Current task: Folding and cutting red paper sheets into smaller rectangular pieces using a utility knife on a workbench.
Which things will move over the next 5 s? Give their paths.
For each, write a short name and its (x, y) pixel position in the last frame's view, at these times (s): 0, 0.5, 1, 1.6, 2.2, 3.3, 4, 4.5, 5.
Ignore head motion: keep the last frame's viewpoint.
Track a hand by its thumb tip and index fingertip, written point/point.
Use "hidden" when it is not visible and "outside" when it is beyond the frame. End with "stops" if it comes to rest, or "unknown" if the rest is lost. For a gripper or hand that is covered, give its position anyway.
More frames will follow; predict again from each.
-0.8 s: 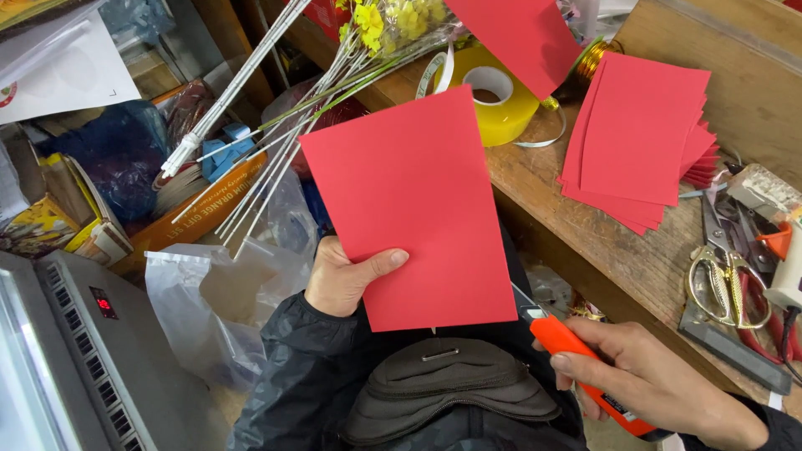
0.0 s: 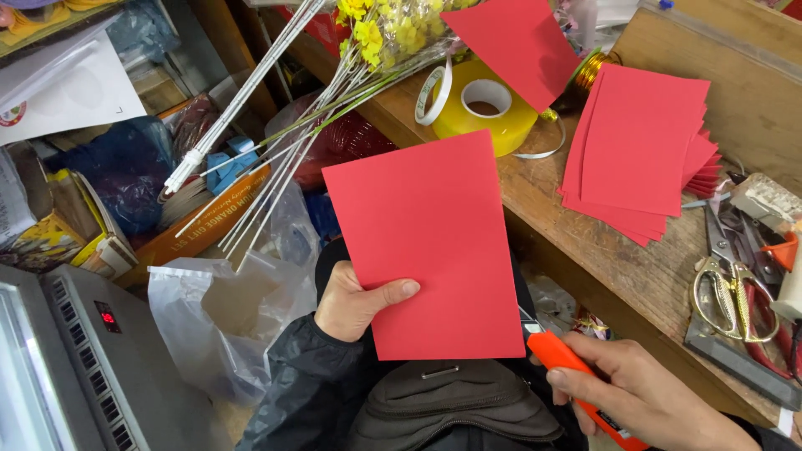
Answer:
folded red paper sheet: (429, 248) (426, 257) (424, 267) (437, 272) (432, 274) (433, 260) (437, 280) (431, 282) (433, 228)
orange utility knife: (576, 378) (581, 377) (583, 373) (573, 364) (570, 358) (583, 350) (583, 355) (567, 343) (576, 277)
left hand: (412, 286)/(412, 267) (410, 291)/(410, 274) (408, 297)/(409, 280) (404, 283)/(416, 288) (400, 283)/(400, 305) (401, 259)/(412, 249) (407, 268)/(414, 270) (405, 268)/(411, 258) (395, 216)/(408, 199)
right hand: (549, 374)/(556, 391) (554, 369)/(558, 387) (558, 368)/(558, 381) (545, 359)/(548, 374) (544, 352)/(542, 363) (558, 340)/(553, 353) (557, 343)/(557, 358) (543, 339)/(541, 347) (562, 290)/(558, 290)

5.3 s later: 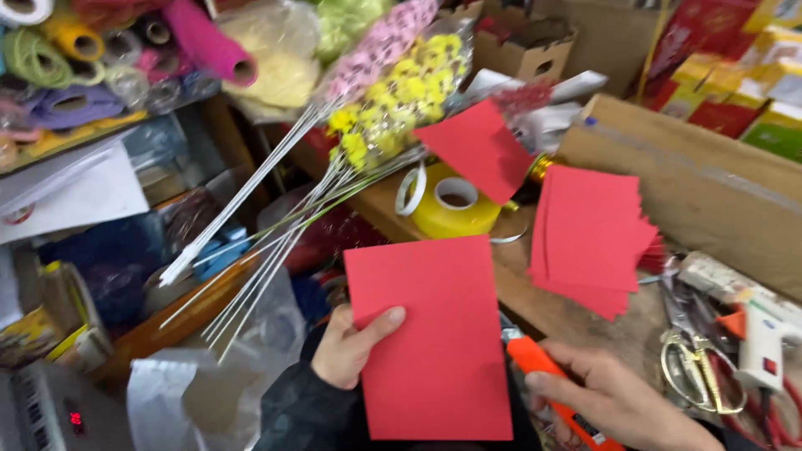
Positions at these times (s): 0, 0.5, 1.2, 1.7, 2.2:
folded red paper sheet: (430, 340) (426, 355) (429, 364) (434, 373) (438, 376)
orange utility knife: (551, 386) (551, 393) (552, 382) (555, 376) (560, 372)
left hand: (396, 312)/(407, 299) (395, 324)/(407, 323) (400, 330)/(403, 343) (405, 337)/(408, 350) (412, 341)/(409, 357)
right hand: (527, 379)/(527, 391) (525, 382)/(536, 407) (528, 373)/(528, 386) (530, 368)/(535, 386) (536, 361)/(542, 386)

